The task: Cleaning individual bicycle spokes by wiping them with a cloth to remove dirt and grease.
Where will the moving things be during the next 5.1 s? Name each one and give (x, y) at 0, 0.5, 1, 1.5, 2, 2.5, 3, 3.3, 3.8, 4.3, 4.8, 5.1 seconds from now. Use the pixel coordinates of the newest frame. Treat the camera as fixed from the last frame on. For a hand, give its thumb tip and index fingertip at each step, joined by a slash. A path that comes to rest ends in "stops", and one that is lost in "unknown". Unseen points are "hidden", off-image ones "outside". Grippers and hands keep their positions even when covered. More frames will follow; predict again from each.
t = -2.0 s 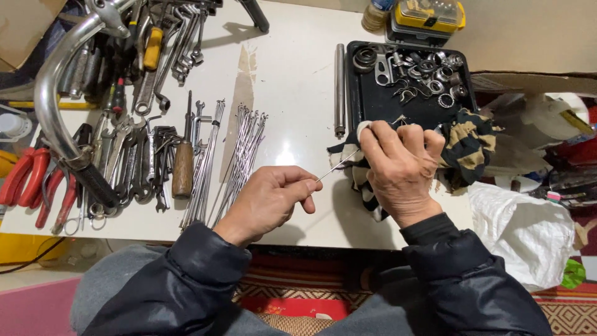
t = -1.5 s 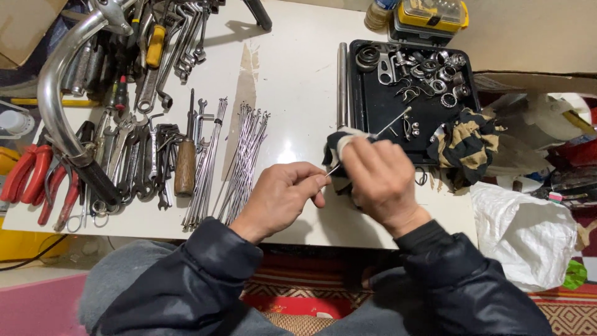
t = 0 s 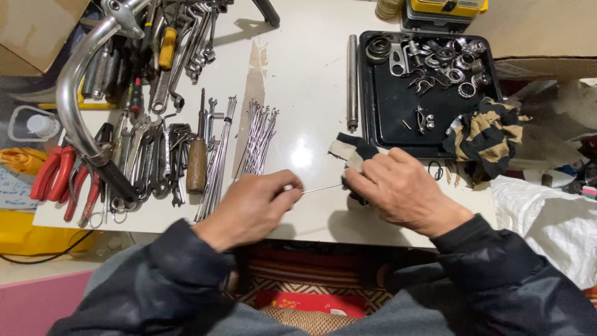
thin silver bicycle spoke: (353, 184) (352, 190) (359, 205) (338, 207) (330, 194) (334, 207) (332, 206) (326, 206) (329, 195) (334, 177) (326, 192) (307, 190)
black and cream striped cloth: (359, 166) (356, 170) (361, 180) (360, 183) (367, 193) (366, 247) (361, 238) (357, 234) (363, 225) (366, 188) (361, 197) (362, 210)
left hand: (294, 192)/(298, 194) (295, 201)/(300, 207) (297, 211)/(300, 213) (285, 215)/(289, 228) (269, 201)/(281, 199) (257, 201)/(279, 195) (268, 198)/(285, 196) (275, 205)/(283, 206) (282, 197)/(288, 194) (289, 202)/(296, 204) (309, 200)/(308, 204) (307, 187)/(301, 191)
right hand: (355, 180)/(347, 171) (323, 197)/(326, 188) (327, 210)/(324, 204) (350, 208)/(351, 201) (365, 187)/(361, 183) (356, 206)/(359, 221) (347, 210)/(350, 217) (352, 205)/(352, 209) (366, 176)/(367, 192) (406, 140)/(398, 145) (369, 175)/(369, 168) (383, 163)/(381, 164)

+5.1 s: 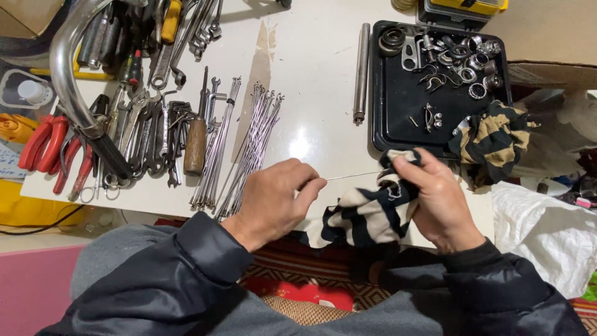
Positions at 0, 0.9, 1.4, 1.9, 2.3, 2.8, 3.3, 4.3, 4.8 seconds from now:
thin silver bicycle spoke: (317, 181) (315, 182) (306, 183) (308, 187) (307, 179) (312, 175) (344, 175) (378, 156) (394, 145)
black and cream striped cloth: (371, 205) (371, 200) (365, 208) (368, 206) (371, 195) (364, 199) (361, 197) (367, 194) (385, 181)
left hand: (318, 177)/(312, 182) (314, 181)/(312, 192) (320, 179)/(312, 187) (320, 187)/(313, 198) (317, 174)/(308, 186) (321, 171)/(313, 184) (336, 177)/(335, 190) (339, 175)/(333, 191) (348, 176)/(345, 195)
right hand: (397, 159)/(395, 160) (404, 155)/(396, 154) (392, 162)/(387, 162) (383, 177)/(380, 174) (414, 153)/(405, 152) (426, 152)/(389, 153) (395, 145)/(387, 153) (389, 136)/(390, 151) (422, 110)/(420, 129)

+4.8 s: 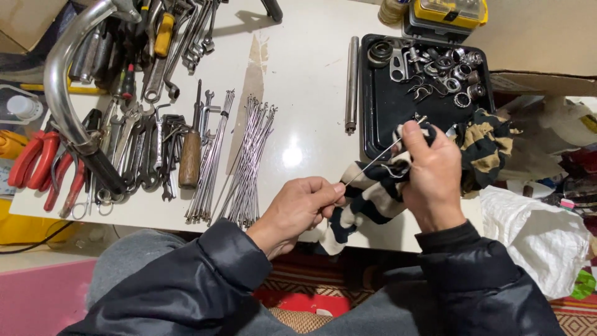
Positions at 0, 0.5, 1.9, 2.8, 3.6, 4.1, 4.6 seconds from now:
thin silver bicycle spoke: (382, 153) (362, 139) (371, 133) (383, 139) (389, 150) (379, 125) (393, 155)
black and cream striped cloth: (375, 189) (367, 187) (362, 165) (372, 167) (391, 164) (346, 184) (402, 152)
left hand: (340, 185)/(337, 203) (332, 179)/(335, 191) (340, 179)/(341, 190) (342, 185)/(343, 196) (337, 182)/(345, 182) (332, 179)/(339, 180) (341, 196)/(350, 199)
right hand: (408, 120)/(407, 138) (408, 126)/(394, 138) (372, 126)/(370, 151) (391, 122)/(381, 131) (421, 119)/(416, 121) (348, 158)/(348, 161) (436, 104)/(433, 114)

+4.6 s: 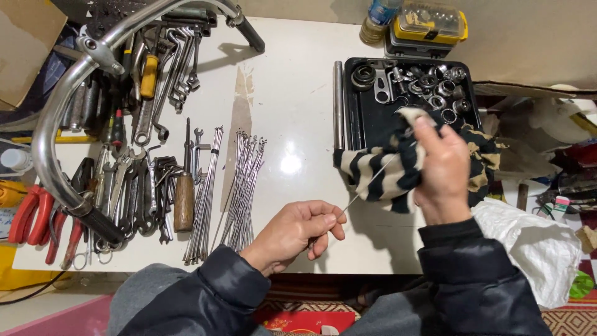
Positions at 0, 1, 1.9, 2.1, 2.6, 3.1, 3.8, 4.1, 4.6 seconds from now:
thin silver bicycle spoke: (381, 171) (322, 201) (320, 218) (320, 223) (322, 227) (290, 220) (299, 118) (299, 111) (295, 112)
black and cream striped cloth: (390, 166) (339, 196) (352, 174) (352, 181) (352, 184) (341, 199) (327, 215) (324, 217) (318, 209)
left hand: (332, 215)/(342, 217) (327, 194)/(331, 197) (328, 199)/(339, 202) (329, 202)/(339, 206) (329, 206)/(341, 208) (301, 167)/(303, 167) (296, 97)/(298, 99) (294, 93)/(294, 92) (265, 118)/(257, 119)
right hand: (420, 116)/(418, 126) (339, 168)/(336, 169) (360, 154)/(353, 145) (352, 155)/(347, 155) (355, 168)/(347, 163) (356, 181)/(353, 165) (354, 232)/(334, 209) (351, 232)/(333, 213) (340, 218)/(327, 207)

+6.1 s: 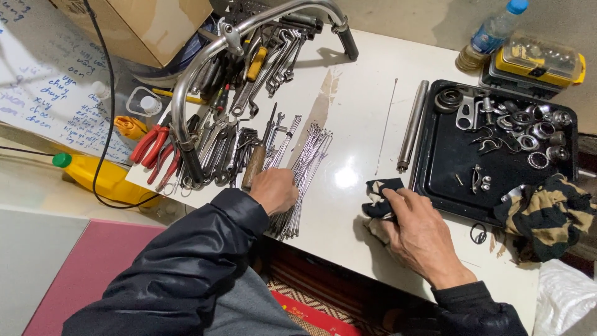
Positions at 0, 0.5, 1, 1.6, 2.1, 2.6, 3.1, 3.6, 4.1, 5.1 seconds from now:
black and cream striped cloth: (382, 207) (379, 213) (380, 212) (400, 205) (463, 189) (426, 206) (410, 200) (405, 202) (448, 194) (457, 190)
thin silver bicycle spoke: hidden (310, 186) (355, 173) (420, 176) (440, 198) (430, 185) (439, 172) (438, 173) (444, 192) (443, 193)
left hand: (289, 189)/(285, 190) (303, 193)/(300, 195) (352, 179)/(353, 180) (383, 199)/(386, 201) (387, 215)/(396, 217) (384, 209)/(392, 209) (394, 202)/(400, 201) (395, 203)/(395, 201) (393, 215)/(396, 211) (393, 211)/(397, 212)
right hand: (387, 222)/(387, 192) (382, 237)/(378, 214) (386, 214)/(386, 192) (401, 188)/(402, 177) (485, 161)/(486, 149) (440, 182)/(444, 167) (413, 194)/(410, 182) (409, 194)/(398, 183) (475, 172)/(479, 166) (487, 171)/(503, 154)

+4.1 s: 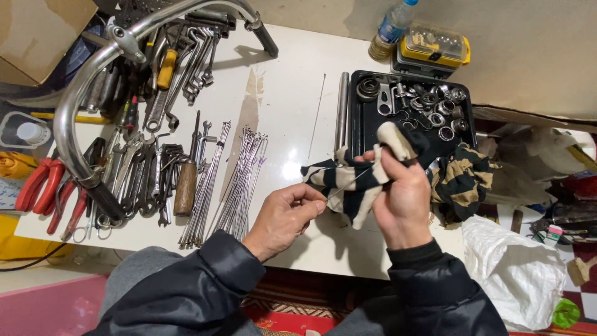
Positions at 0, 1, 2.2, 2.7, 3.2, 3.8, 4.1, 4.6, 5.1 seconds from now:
black and cream striped cloth: (366, 175) (372, 169) (354, 182) (343, 190) (341, 189) (340, 190) (381, 165) (352, 172) (360, 181)
thin silver bicycle spoke: (362, 174) (361, 175) (360, 174) (366, 169) (366, 168) (369, 163) (371, 177) (331, 169) (317, 185)
left hand: (322, 206)/(324, 201) (320, 202)/(324, 201) (319, 204)/(321, 198) (321, 203)/(323, 197) (320, 203)/(321, 198) (324, 199)/(326, 196) (319, 205)/(328, 205) (313, 189)/(316, 187) (304, 195)/(310, 203)
right hand: (384, 151)/(386, 144) (393, 148)/(403, 130) (370, 158)/(375, 142) (356, 167)/(359, 149) (343, 174)/(347, 157) (345, 173)/(354, 155) (408, 143)/(412, 130) (370, 154)/(348, 161) (411, 151)/(391, 154)

